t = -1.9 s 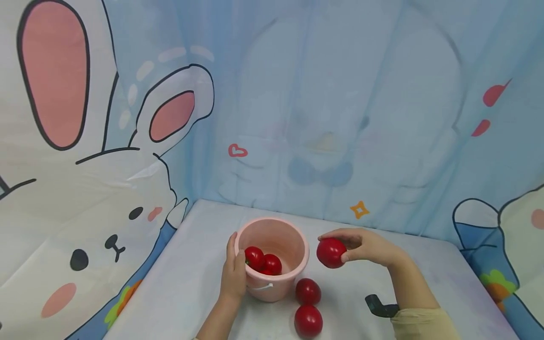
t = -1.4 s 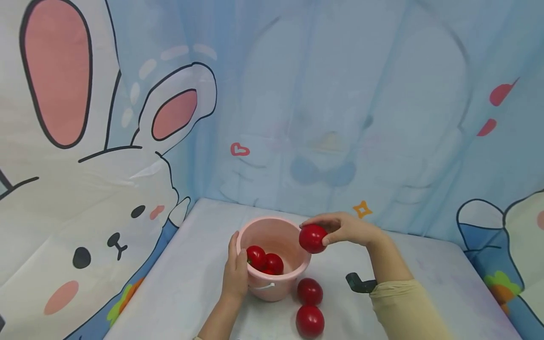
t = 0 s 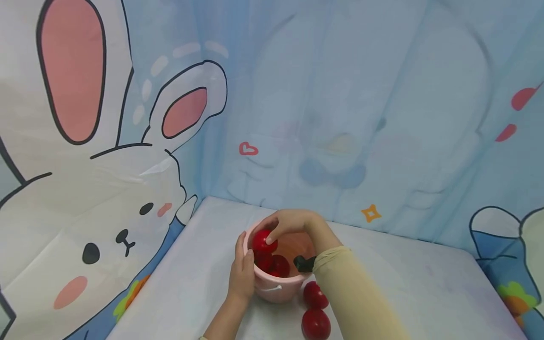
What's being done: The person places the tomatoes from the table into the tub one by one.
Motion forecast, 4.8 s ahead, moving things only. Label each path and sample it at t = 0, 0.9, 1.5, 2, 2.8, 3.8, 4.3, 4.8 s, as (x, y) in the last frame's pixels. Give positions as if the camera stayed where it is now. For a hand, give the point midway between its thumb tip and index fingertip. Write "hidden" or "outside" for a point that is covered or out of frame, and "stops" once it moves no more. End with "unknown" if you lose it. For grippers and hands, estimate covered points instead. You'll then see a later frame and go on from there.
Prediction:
red tomato: (264, 243) (286, 264) stops
right hand: (276, 237) (272, 243) (289, 225) (335, 228) (336, 268) (329, 284) (329, 286) (329, 281)

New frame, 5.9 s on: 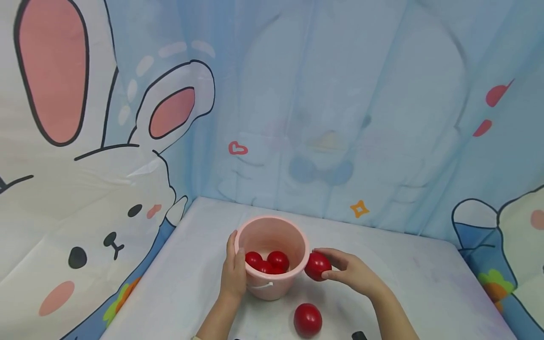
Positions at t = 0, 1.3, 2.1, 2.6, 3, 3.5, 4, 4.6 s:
red tomato: (318, 265) (319, 241) (292, 231) (280, 229) (272, 230) (266, 234) (261, 240) (258, 248)
right hand: (330, 258) (333, 235) (307, 226) (295, 223) (286, 224) (279, 227) (273, 235) (270, 242)

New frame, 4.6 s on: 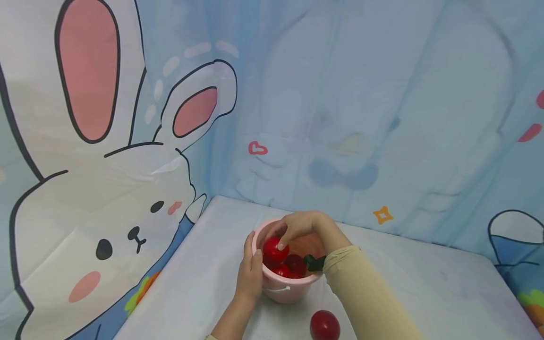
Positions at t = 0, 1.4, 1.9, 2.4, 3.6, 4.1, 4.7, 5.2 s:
right hand: (288, 245) (291, 233) (309, 224) (339, 244) (351, 271) (347, 288) (342, 309) (340, 318)

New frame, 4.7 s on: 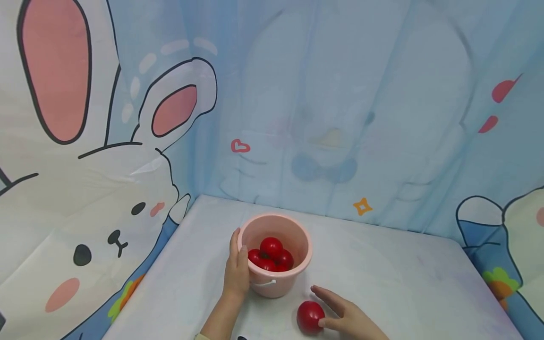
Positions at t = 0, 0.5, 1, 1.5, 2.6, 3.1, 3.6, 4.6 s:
red tomato: (310, 317) (311, 318) (312, 316) (319, 299) (320, 258) (308, 246) (288, 234) (263, 243)
right hand: (327, 297) (325, 306) (328, 307) (333, 289) (337, 251) (323, 237) (301, 226) (275, 235)

